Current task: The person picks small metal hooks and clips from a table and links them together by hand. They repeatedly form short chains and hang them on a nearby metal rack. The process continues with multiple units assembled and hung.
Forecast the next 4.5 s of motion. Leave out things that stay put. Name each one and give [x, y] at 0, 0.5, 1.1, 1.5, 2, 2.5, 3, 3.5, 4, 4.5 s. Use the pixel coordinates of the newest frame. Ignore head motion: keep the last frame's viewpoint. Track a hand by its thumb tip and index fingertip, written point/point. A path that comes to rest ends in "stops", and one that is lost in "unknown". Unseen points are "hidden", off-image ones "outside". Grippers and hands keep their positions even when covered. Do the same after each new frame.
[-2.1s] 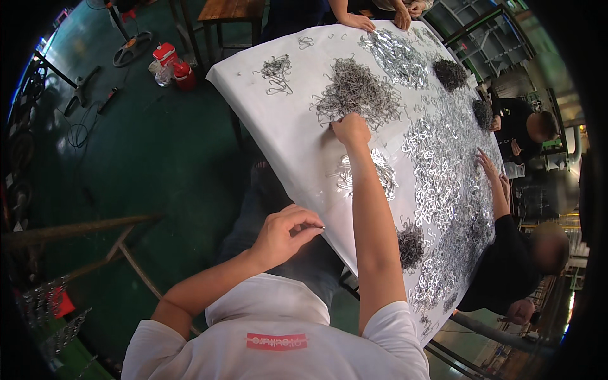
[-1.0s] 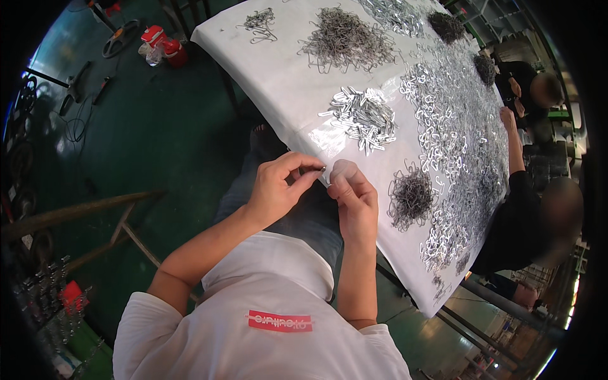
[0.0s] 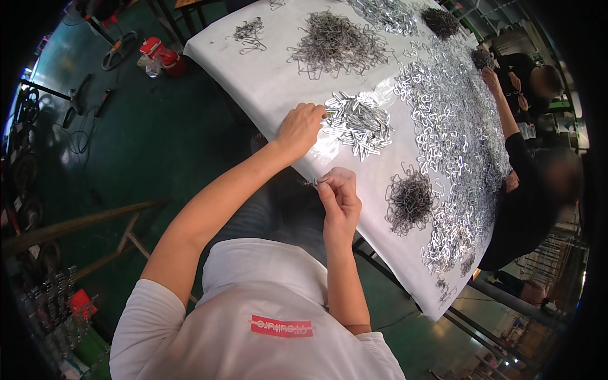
chain of metal hooks and clips: [312, 183] [302, 183] [309, 164] [294, 168] [296, 173] [302, 174] [309, 177] [311, 173] [316, 183] [308, 183]
left hand: [319, 126]/[320, 122] [313, 145]/[315, 137] [301, 166]/[305, 158] [300, 173]/[302, 164] [298, 176]/[301, 167] [302, 178]/[306, 171] [305, 181]/[311, 171] [304, 164]/[308, 148] [331, 111]/[329, 109] [321, 111]/[324, 109]
right hand: [318, 184]/[319, 182] [309, 182]/[310, 180] [307, 170]/[308, 166] [330, 72]/[333, 71] [336, 72]/[338, 71] [354, 82]/[357, 81] [327, 173]/[330, 170] [321, 178]/[327, 176] [319, 185]/[326, 186] [312, 184]/[318, 184]

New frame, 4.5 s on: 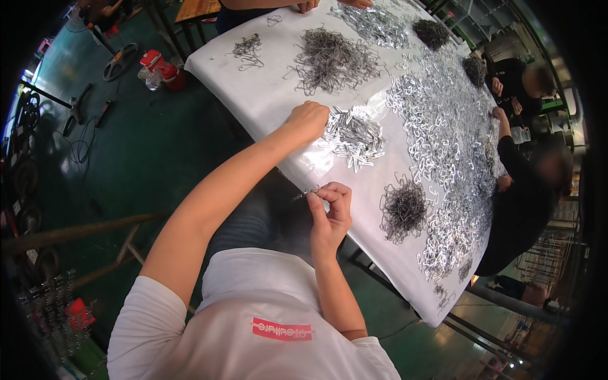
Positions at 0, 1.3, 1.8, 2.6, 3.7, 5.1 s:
chain of metal hooks and clips: [304, 194] [300, 170] [290, 173] [294, 186] [304, 191] [254, 140]
left hand: [316, 125]/[319, 123] [293, 171]/[295, 165] [291, 176]/[294, 169] [295, 190]/[299, 181] [321, 132]/[319, 128] [250, 141]/[251, 135]
right hand: [308, 195]/[314, 194] [294, 182]/[300, 179] [292, 81]/[301, 83] [324, 168]/[321, 166] [311, 194]/[313, 192] [281, 60]/[284, 59]

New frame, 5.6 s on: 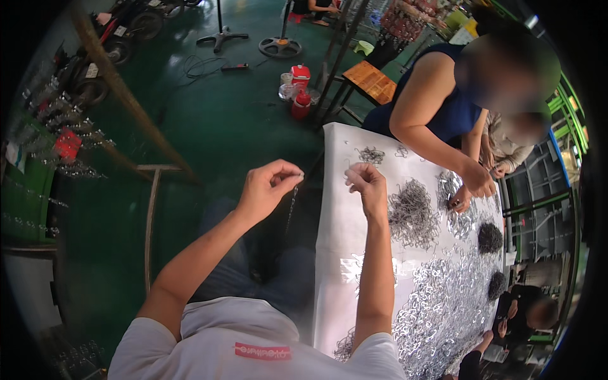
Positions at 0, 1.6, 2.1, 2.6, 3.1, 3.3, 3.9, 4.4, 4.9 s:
chain of metal hooks and clips: [293, 201] [27, 129] hidden hidden hidden hidden hidden hidden hidden
left hand: [297, 178]/[297, 173] [197, 279]/[196, 279] [201, 276]/[199, 278] [196, 273]/[194, 276] [197, 272]/[194, 274] [199, 275]/[196, 276] [192, 282]/[192, 285] [223, 200]/[226, 197] [362, 210]/[367, 210]

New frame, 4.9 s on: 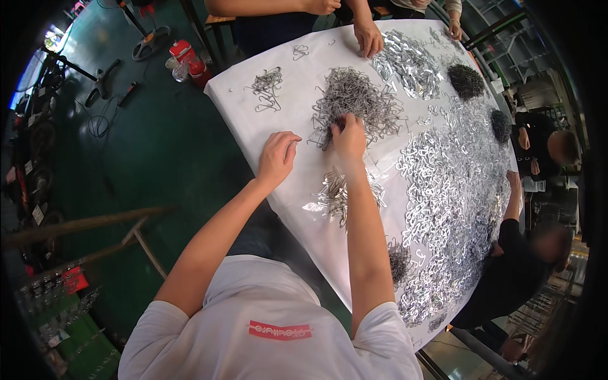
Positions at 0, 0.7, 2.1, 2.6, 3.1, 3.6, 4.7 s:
left hand: [294, 143]/[298, 139] [294, 147]/[300, 131] [327, 173]/[326, 168] [329, 175]/[327, 171] [325, 180]/[325, 178] [330, 222]/[332, 216] [337, 214]/[341, 210]
right hand: [332, 126]/[342, 117] [344, 151]/[342, 140] [356, 251]/[360, 248] [357, 252]/[360, 243] [354, 239]/[353, 237] [349, 222]/[347, 214] [355, 217]/[355, 215]

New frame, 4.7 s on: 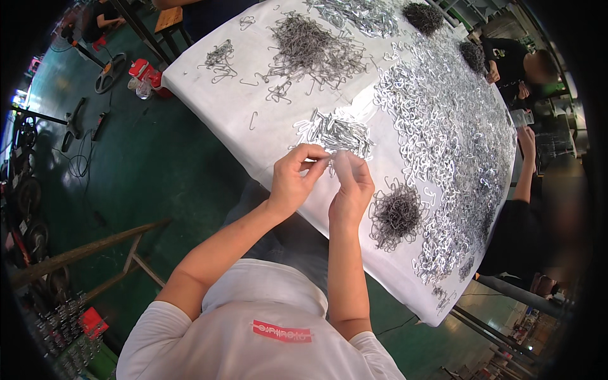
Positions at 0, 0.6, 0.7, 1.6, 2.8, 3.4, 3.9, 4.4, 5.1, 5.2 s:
short chain of metal hooks and clips: [332, 160] [337, 167] [331, 161] [261, 90] [329, 157] [337, 202] [277, 214] [256, 190] [244, 201] [251, 206]
left hand: [322, 160]/[324, 153] [316, 115]/[312, 112] [319, 114]/[316, 110] [255, 83]/[256, 80] [318, 163]/[325, 148] [306, 155]/[306, 151] [277, 188]/[279, 181] [248, 191]/[249, 183] [247, 203]/[245, 197] [253, 207]/[252, 201]
right hand: [342, 155]/[341, 155] [344, 160]/[344, 159] [334, 155]/[334, 154] [262, 107]/[272, 104] [335, 152]/[336, 155] [341, 203]/[347, 200] [280, 214]/[283, 212] [256, 197]/[261, 189] [260, 107]/[265, 106] [275, 146]/[277, 147]

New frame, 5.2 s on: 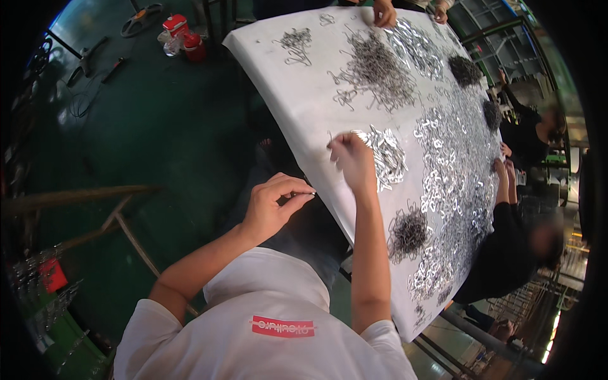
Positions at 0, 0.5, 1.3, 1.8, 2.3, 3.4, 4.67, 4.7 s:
short chain of metal hooks and clips: [307, 195] [338, 216] [350, 223] [343, 210] [329, 193] [336, 212] [344, 217] [345, 217]
left hand: [307, 196]/[311, 190] [332, 218]/[339, 211] [346, 152]/[350, 146] [348, 200]/[348, 196] [326, 197]/[329, 190] [328, 213]/[332, 207] [280, 198]/[282, 190] [287, 181]/[290, 177]
right hand: [333, 144]/[333, 146] [349, 218]/[351, 218] [357, 227]/[362, 225] [341, 214]/[345, 211] [352, 117]/[354, 114] [346, 213]/[347, 213] [352, 221]/[356, 220] [351, 221]/[355, 220]

